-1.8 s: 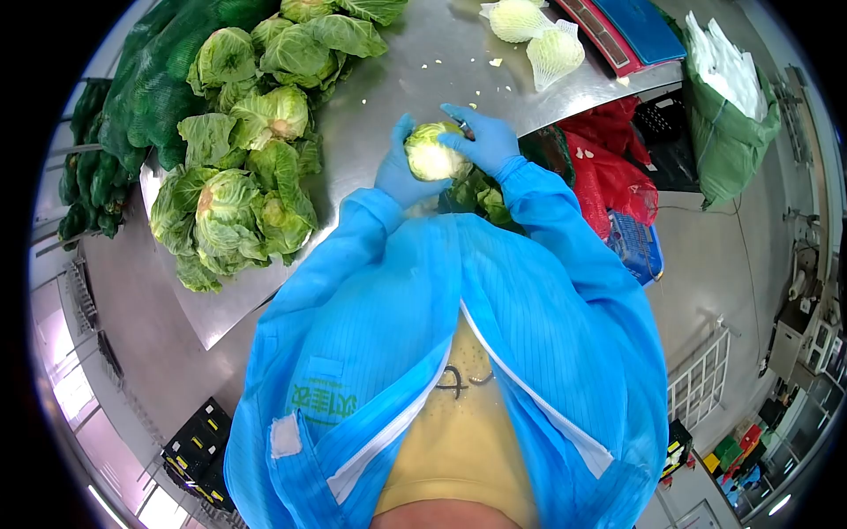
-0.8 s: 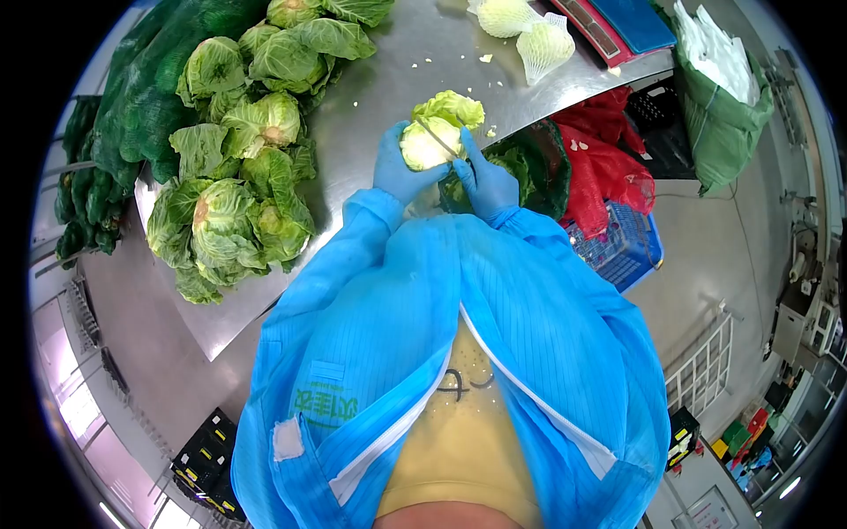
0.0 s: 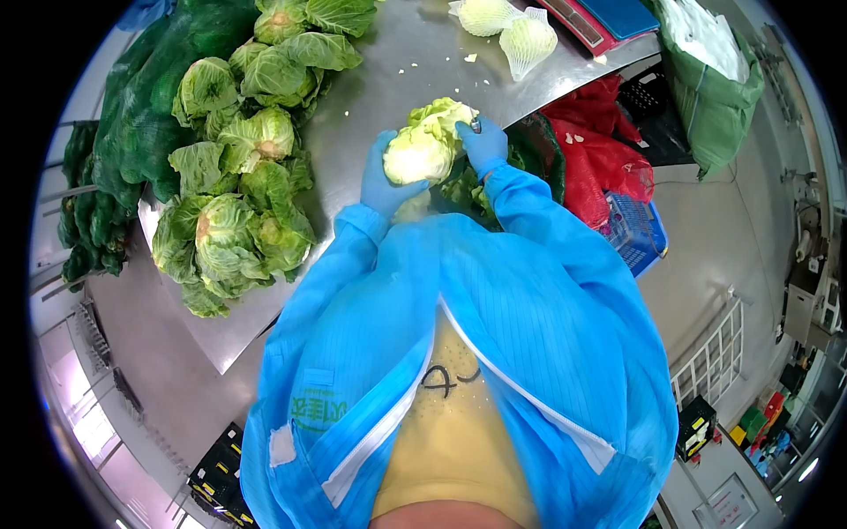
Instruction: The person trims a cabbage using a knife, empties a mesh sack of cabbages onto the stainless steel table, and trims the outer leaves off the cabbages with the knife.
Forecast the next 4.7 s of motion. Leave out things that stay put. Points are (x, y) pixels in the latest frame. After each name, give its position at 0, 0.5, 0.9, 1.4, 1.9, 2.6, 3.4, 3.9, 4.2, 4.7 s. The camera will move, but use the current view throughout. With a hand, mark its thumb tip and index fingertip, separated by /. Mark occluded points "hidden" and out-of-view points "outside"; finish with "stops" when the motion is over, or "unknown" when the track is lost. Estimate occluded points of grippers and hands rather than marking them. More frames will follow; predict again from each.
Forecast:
pale green cabbage head: (417, 156) (395, 155) (394, 155) (408, 164) (415, 154) (408, 175) (431, 166) (436, 176) (429, 161) (429, 160)
small curved knife: (475, 123) (500, 134) (440, 143) (451, 132) (462, 121) (500, 136) (471, 146) (515, 143) (487, 151) (446, 143)
left hand: (426, 182)/(392, 135) (412, 167)/(370, 143) (415, 171)/(373, 144) (395, 154)/(397, 153) (412, 158)/(397, 132) (406, 180)/(398, 149) (423, 202)/(413, 137) (437, 207)/(430, 150) (433, 194)/(415, 138) (443, 189)/(406, 135)
right hand: (454, 127)/(465, 129) (473, 136)/(495, 127) (419, 150)/(432, 142) (485, 147)/(493, 145) (449, 147)/(452, 141) (482, 142)/(489, 138) (448, 163)/(456, 121) (491, 153)/(501, 146) (468, 167)/(482, 140) (451, 161)/(450, 134)

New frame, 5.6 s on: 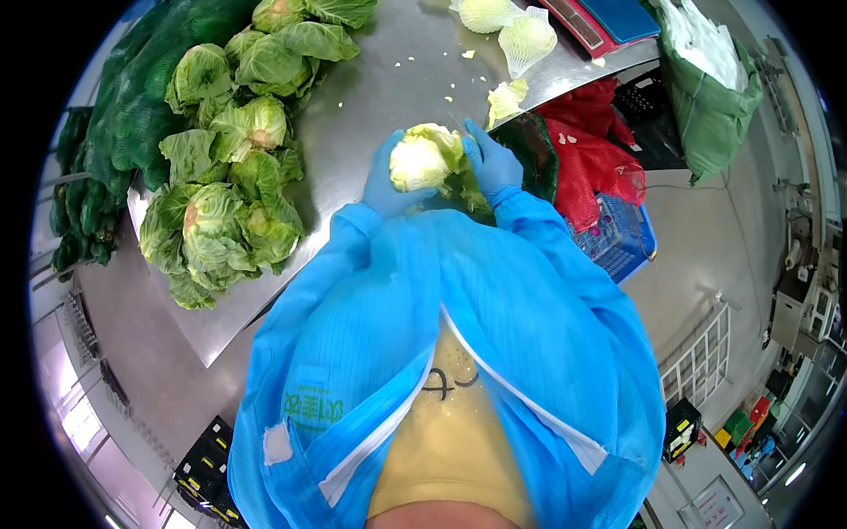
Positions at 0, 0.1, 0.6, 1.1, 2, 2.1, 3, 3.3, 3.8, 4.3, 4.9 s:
pale green cabbage head: (420, 163) (415, 167) (387, 166) (408, 147) (403, 140) (406, 140) (404, 152) (403, 157) (401, 163) (406, 162) (391, 163)
small curved knife: (467, 136) (464, 146) (506, 124) (441, 146) (413, 134) (416, 133) (438, 107) (423, 95) (492, 113) (437, 139) (439, 162)
left hand: (435, 196)/(402, 137) (426, 198)/(397, 138) (401, 198)/(361, 149) (417, 184)/(385, 136) (425, 167)/(379, 116) (428, 166)/(381, 116) (415, 181)/(386, 124) (409, 187)/(388, 127) (403, 195)/(384, 136) (411, 195)/(396, 137) (405, 190)/(371, 131)
right hand: (462, 142)/(468, 125) (449, 147)/(458, 123) (483, 135)/(495, 123) (432, 156)/(443, 129) (428, 155)/(430, 129) (429, 152)/(432, 129) (439, 130)/(445, 117) (431, 116)/(435, 100) (477, 113)/(491, 102) (414, 146)/(426, 136) (415, 174)/(426, 144)

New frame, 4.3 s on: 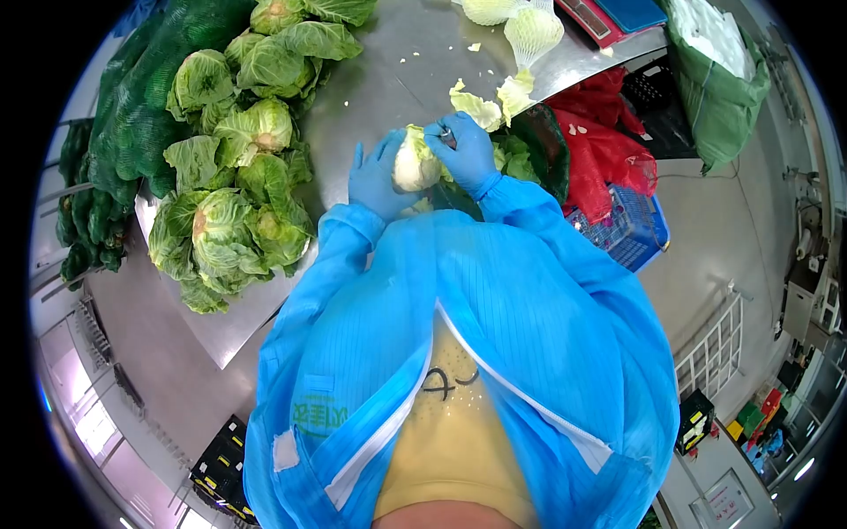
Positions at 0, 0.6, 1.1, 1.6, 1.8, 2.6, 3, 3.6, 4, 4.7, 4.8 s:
pale green cabbage head: (416, 160) (401, 161) (400, 166) (403, 167) (405, 163) (410, 143) (412, 141) (421, 138) (417, 144) (426, 151) (426, 156)
small curved knife: (446, 136) (449, 159) (457, 120) (446, 143) (432, 125) (421, 144) (420, 141) (435, 114) (437, 110) (415, 92) (441, 74)
left hand: (422, 193)/(404, 135) (415, 188)/(379, 130) (412, 195)/(379, 136) (402, 174)/(377, 147) (411, 185)/(394, 162) (431, 169)/(389, 127) (434, 167)/(395, 125) (437, 165)/(388, 126) (437, 172)/(387, 125) (434, 185)/(416, 123) (431, 190)/(416, 128)
right hand: (424, 144)/(435, 133) (425, 171)/(435, 140) (447, 145)/(458, 127) (430, 152)/(429, 130) (425, 153)/(424, 131) (437, 162)/(442, 125) (436, 158)/(437, 125) (443, 139)/(445, 122) (435, 135)/(449, 114) (435, 110)/(440, 90) (442, 107)/(448, 87)

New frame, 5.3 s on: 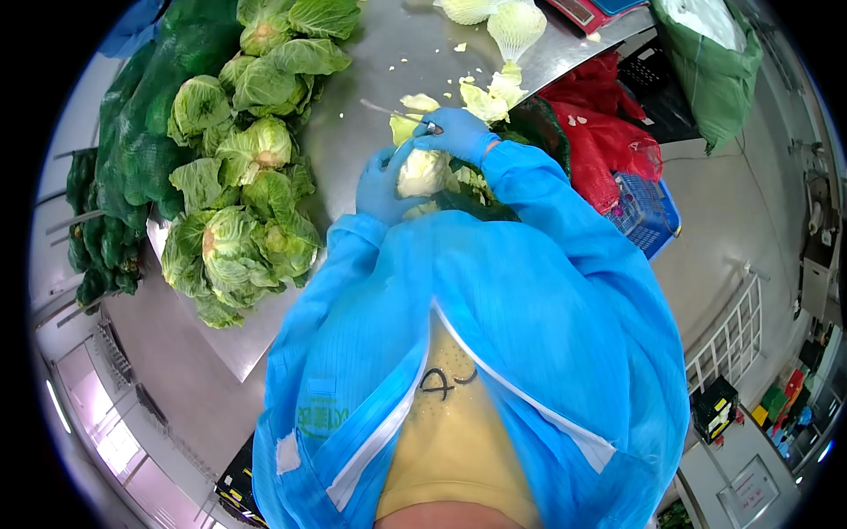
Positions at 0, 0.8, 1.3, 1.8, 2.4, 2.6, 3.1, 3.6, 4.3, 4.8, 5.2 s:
pale green cabbage head: (422, 169) (388, 166) (411, 169) (385, 162) (389, 160) (392, 159) (400, 157) (399, 159) (388, 166) (386, 162) (392, 168)
small curved knife: (405, 115) (479, 135) (438, 116) (401, 152) (396, 149) (397, 146) (424, 143) (427, 140) (440, 136) (480, 125) (431, 137)
left hand: (427, 199)/(414, 145) (413, 192)/(364, 154) (413, 208)/(347, 141) (408, 181)/(364, 146) (416, 178)/(361, 148) (419, 177)/(361, 147) (425, 177)/(365, 147) (422, 181)/(365, 145) (411, 188)/(365, 151) (402, 179)/(373, 150) (415, 194)/(377, 149)
right hand: (416, 141)/(421, 126) (462, 143)/(472, 128) (435, 139)/(424, 145) (414, 160)/(418, 131) (413, 164)/(411, 133) (414, 160)/(412, 134) (426, 151)/(427, 132) (410, 150)/(414, 127) (426, 149)/(420, 137) (462, 136)/(463, 125) (410, 151)/(420, 137)

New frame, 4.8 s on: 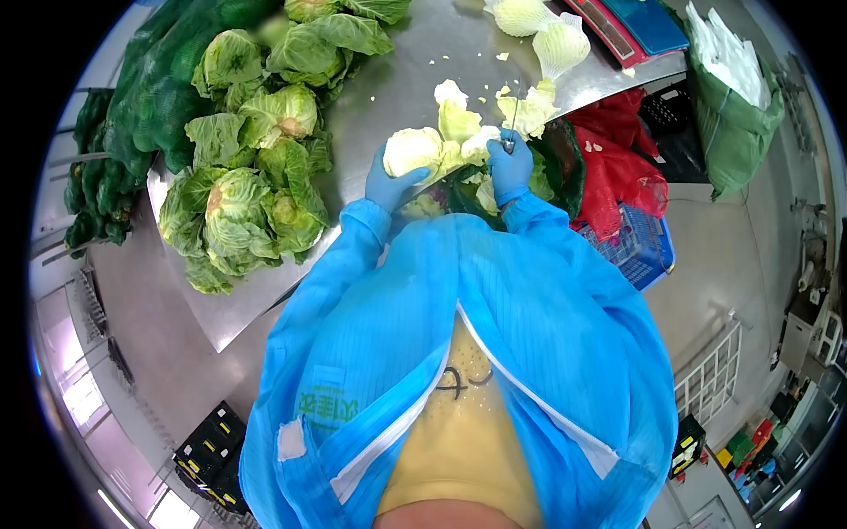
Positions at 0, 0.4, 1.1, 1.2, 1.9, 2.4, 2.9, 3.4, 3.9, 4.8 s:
pale green cabbage head: (412, 153) (417, 160) (421, 164) (420, 165) (423, 163) (438, 152) (424, 157) (438, 166) (450, 162) (441, 160)
small curved knife: (510, 135) (461, 137) (469, 140) (471, 143) (483, 131) (503, 86) (523, 81) (504, 123) (523, 102) (478, 160)
left hand: (426, 173)/(400, 140) (436, 190)/(405, 139) (434, 195)/(409, 141) (434, 197)/(409, 141) (440, 194)/(410, 139) (457, 189)/(423, 124) (426, 184)/(419, 132) (437, 203)/(433, 131) (460, 204)/(443, 124) (449, 201)/(434, 121)
right hand: (491, 142)/(493, 132) (438, 147)/(448, 136) (453, 147)/(458, 143) (454, 147)/(458, 144) (468, 132)/(471, 137) (487, 113)/(490, 121) (500, 100)/(489, 104) (482, 131)/(482, 120) (489, 142)/(480, 125) (474, 136)/(457, 151)

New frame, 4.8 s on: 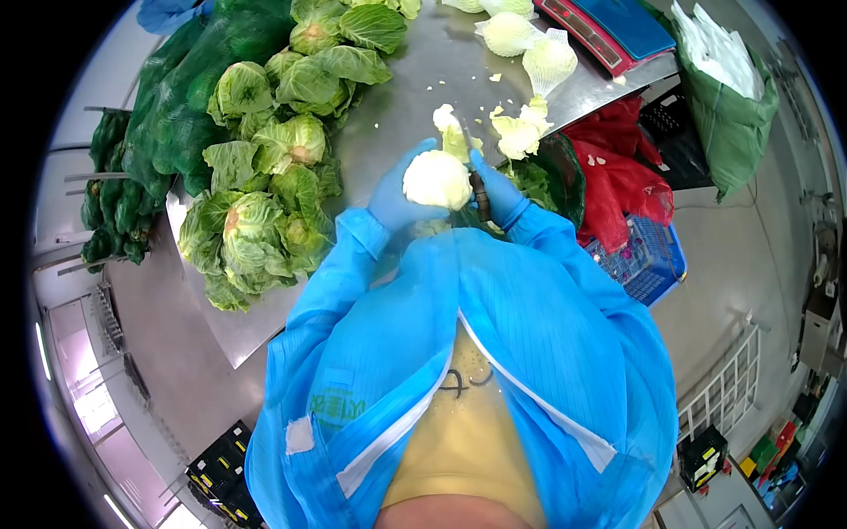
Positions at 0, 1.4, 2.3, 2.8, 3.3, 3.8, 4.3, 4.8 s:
pale green cabbage head: (437, 180) (427, 173) (428, 176) (419, 174) (415, 187) (417, 192) (410, 187) (421, 181)
small curved knife: (475, 179) (439, 162) (423, 160) (469, 148) (456, 139) (452, 166) (455, 145) (505, 135)
left hand: (446, 218)/(429, 144) (449, 191)/(403, 150) (446, 198)/(409, 151) (440, 192)/(394, 155) (435, 212)/(396, 162) (432, 220)/(400, 168) (429, 210)/(392, 164) (395, 167)/(418, 160)
right hand: (469, 155)/(455, 171) (444, 176)/(447, 156) (441, 176)/(435, 154) (456, 166)/(452, 150) (452, 163)/(465, 139) (436, 175)/(442, 171) (454, 160)/(457, 152) (488, 144)/(499, 134)

